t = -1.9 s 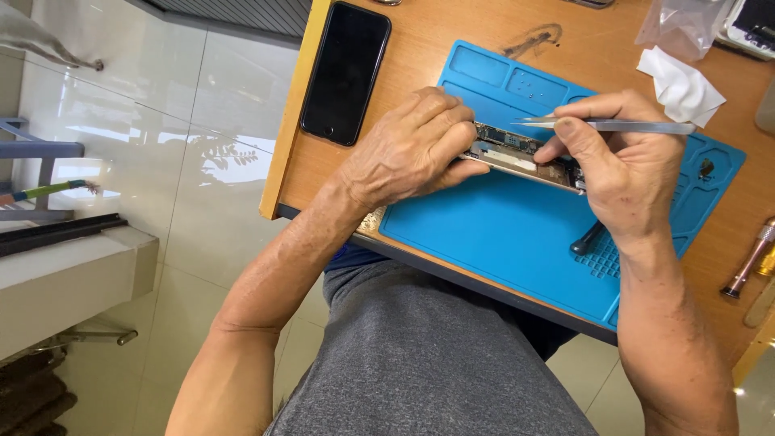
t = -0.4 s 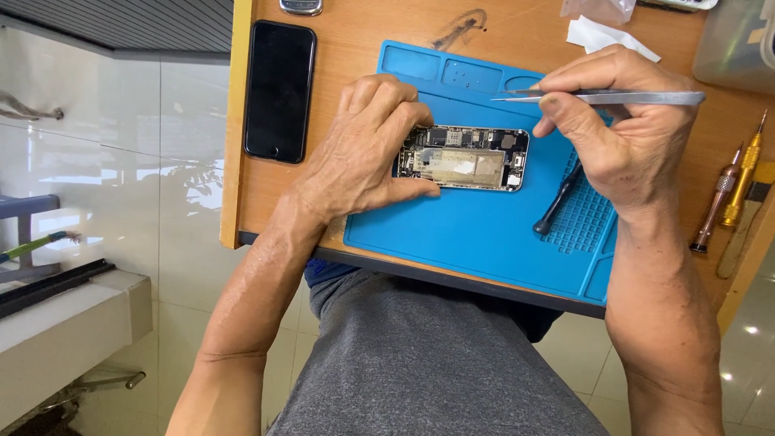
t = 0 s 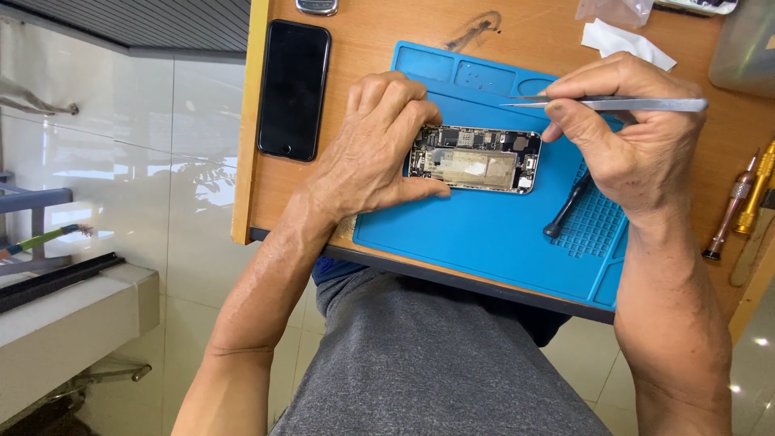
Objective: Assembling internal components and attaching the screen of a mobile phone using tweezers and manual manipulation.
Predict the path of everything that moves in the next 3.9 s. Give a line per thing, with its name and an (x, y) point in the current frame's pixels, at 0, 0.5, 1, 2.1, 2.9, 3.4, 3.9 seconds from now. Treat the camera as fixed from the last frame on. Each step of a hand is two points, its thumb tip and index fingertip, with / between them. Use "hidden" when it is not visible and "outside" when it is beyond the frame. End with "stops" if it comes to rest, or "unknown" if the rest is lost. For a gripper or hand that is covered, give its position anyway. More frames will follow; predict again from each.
metal tweezers: (605, 104) (590, 111) (588, 114) (573, 117) (576, 115) (604, 112) (580, 133)
right hand: (547, 100)/(548, 100) (532, 108)/(535, 107) (528, 110)/(533, 106) (519, 113)/(528, 104) (524, 111)/(531, 101) (541, 114)/(550, 106) (527, 147)/(535, 139)

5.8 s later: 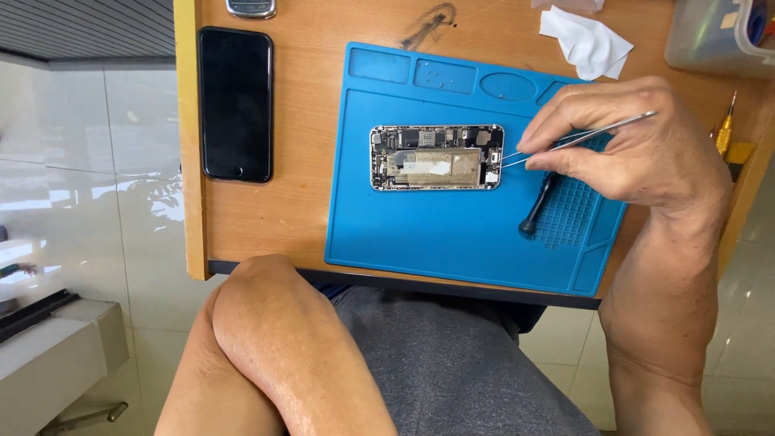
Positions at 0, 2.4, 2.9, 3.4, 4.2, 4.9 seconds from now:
metal tweezers: (579, 138) (589, 180) (589, 180) (589, 180) (589, 180) (601, 190)
black screwdriver: (544, 197) (539, 206) (455, 129) (504, 151) (658, 224) (610, 221)
right hand: (528, 166)/(531, 157) (545, 202)/(528, 203) (480, 129)/(508, 77) (505, 131)/(522, 104) (676, 180)/(712, 126) (595, 203)/(611, 169)

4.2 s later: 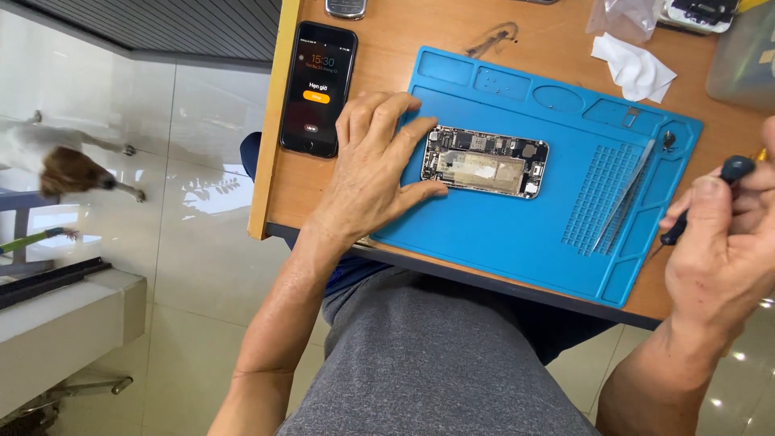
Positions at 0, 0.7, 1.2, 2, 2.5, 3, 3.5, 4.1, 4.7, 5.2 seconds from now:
metal tweezers: (625, 196) (638, 195) (691, 193) (686, 202) stops
black screwdriver: (696, 206) (647, 216) (696, 210) (522, 180) (600, 197) (633, 206) stops
left hand: (456, 194)/(432, 123) (448, 188)/(431, 122) (448, 187)/(432, 121) (455, 192)/(440, 122) (452, 191)/(440, 125) (452, 187)/(442, 126) (449, 189)/(443, 129) (446, 185)/(445, 127) (449, 172)/(457, 125) (447, 171)/(453, 127)
right hand: (715, 177)/(752, 128) (631, 207)/(649, 176) (687, 206)/(712, 179) (518, 180)/(524, 165) (585, 207)/(579, 197) (588, 234)/(608, 204) (572, 238)/(602, 200) (582, 207)/(601, 180) (548, 194)/(564, 167) (677, 80)/(709, 39)

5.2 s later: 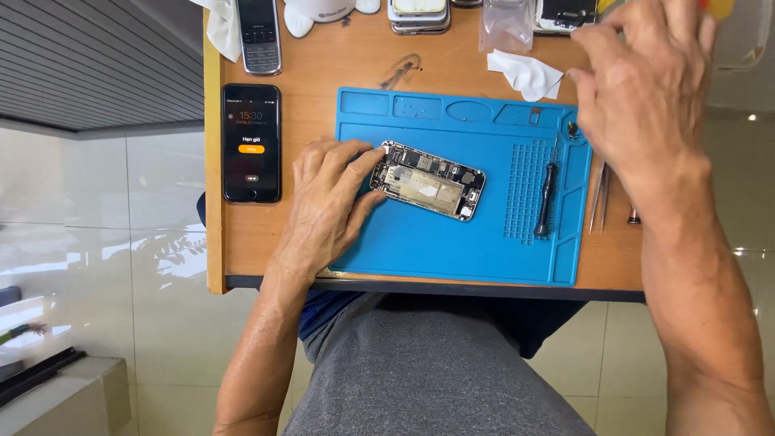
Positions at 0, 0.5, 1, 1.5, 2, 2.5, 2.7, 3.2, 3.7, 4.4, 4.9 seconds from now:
opened phone body: (427, 180) (426, 181) (427, 187) (442, 194) (435, 200) (448, 231) (448, 231) (431, 190) stops
white-framed phone screen panel: (564, 11) (553, 5) (565, 35) (583, 79) (530, 139) (439, 166) (427, 148) (392, 109) (424, 106) (428, 108) (422, 103)
left hand: (385, 191)/(379, 150) (384, 191)/(378, 151) (387, 199)/(377, 158) (466, 239)/(428, 203) (432, 220)/(417, 199) (432, 190)/(436, 199) (410, 174)/(416, 178) (378, 137)/(377, 149) (398, 124)/(408, 107) (401, 126)/(413, 110) (399, 128)/(407, 114)
right hand: (565, 75)/(577, 38) (566, 27)/outside outside/(652, 8) (624, 94)/(620, 85) (563, 169)/(558, 149) (461, 230)/(455, 202) (493, 205)/(489, 182) (454, 235)/(460, 222) (471, 173)/(458, 150) (477, 153)/(443, 143) (476, 147)/(443, 136)

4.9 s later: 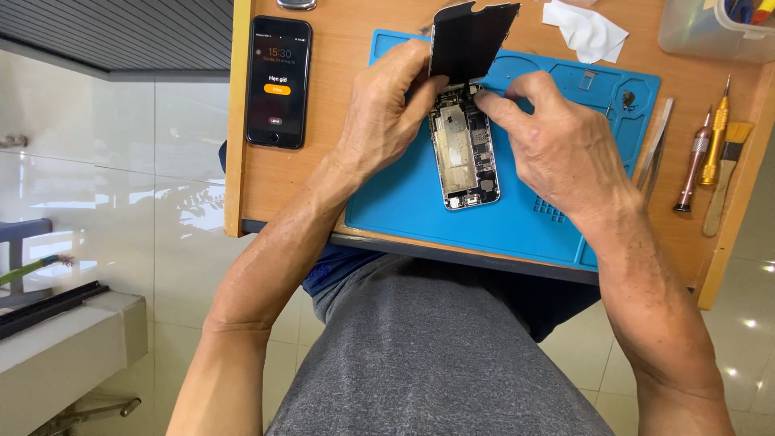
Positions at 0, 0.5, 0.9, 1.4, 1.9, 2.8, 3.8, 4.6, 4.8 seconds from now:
white-framed phone screen panel: (469, 44) (473, 48) (473, 43) (470, 41) (472, 44) (471, 54) (480, 105) (466, 140) (466, 141)
left hand: (437, 75)/(449, 59) (440, 76)/(447, 69) (440, 75)/(452, 61) (440, 76)/(451, 61) (440, 78)/(450, 63) (438, 84)/(447, 68) (439, 100)/(449, 94) (427, 111)/(451, 98) (429, 118)/(455, 95)
right hand: (519, 108)/(484, 92) (490, 86)/(483, 98) (489, 92)/(477, 103) (503, 104)/(478, 99) (502, 100)/(479, 99) (508, 107)/(477, 102) (536, 122)/(528, 99) (446, 190)/(488, 141) (448, 195)/(487, 146)

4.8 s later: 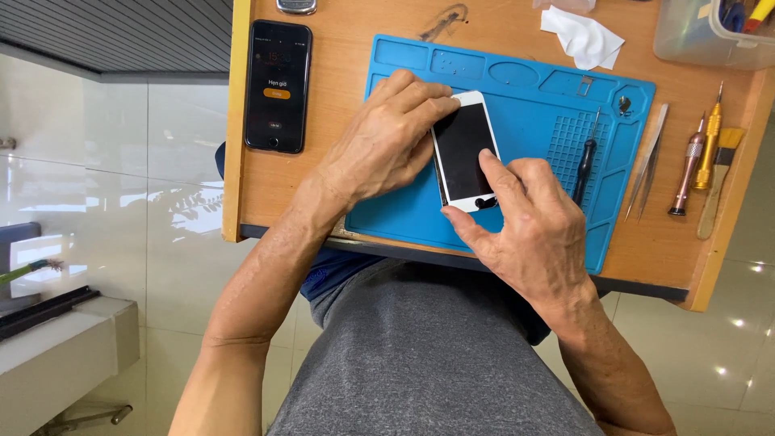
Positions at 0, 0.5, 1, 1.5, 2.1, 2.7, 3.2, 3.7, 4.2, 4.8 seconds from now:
opened phone body: (466, 154) (465, 156) (465, 155) (464, 154) (465, 153) (470, 148) (472, 155) (461, 163) (463, 164) (451, 159)
white-framed phone screen panel: (466, 149) (466, 152) (466, 151) (465, 150) (466, 148) (470, 143) (473, 152) (464, 161) (463, 167) (451, 162)
left hand: (429, 126)/(456, 103) (432, 122)/(457, 103) (439, 131)/(456, 104) (438, 129)/(456, 103) (441, 133)/(454, 105) (454, 161)/(452, 107) (453, 166)/(468, 100) (452, 200)/(480, 121) (442, 166)/(446, 152) (433, 163)/(436, 149)
right hand: (448, 202)/(487, 154) (448, 206)/(486, 157) (449, 210)/(485, 159) (447, 205)/(482, 160) (453, 210)/(479, 156) (442, 209)/(465, 204) (465, 199)/(506, 151) (464, 199)/(493, 148) (471, 172)/(476, 164) (463, 165)/(470, 159)

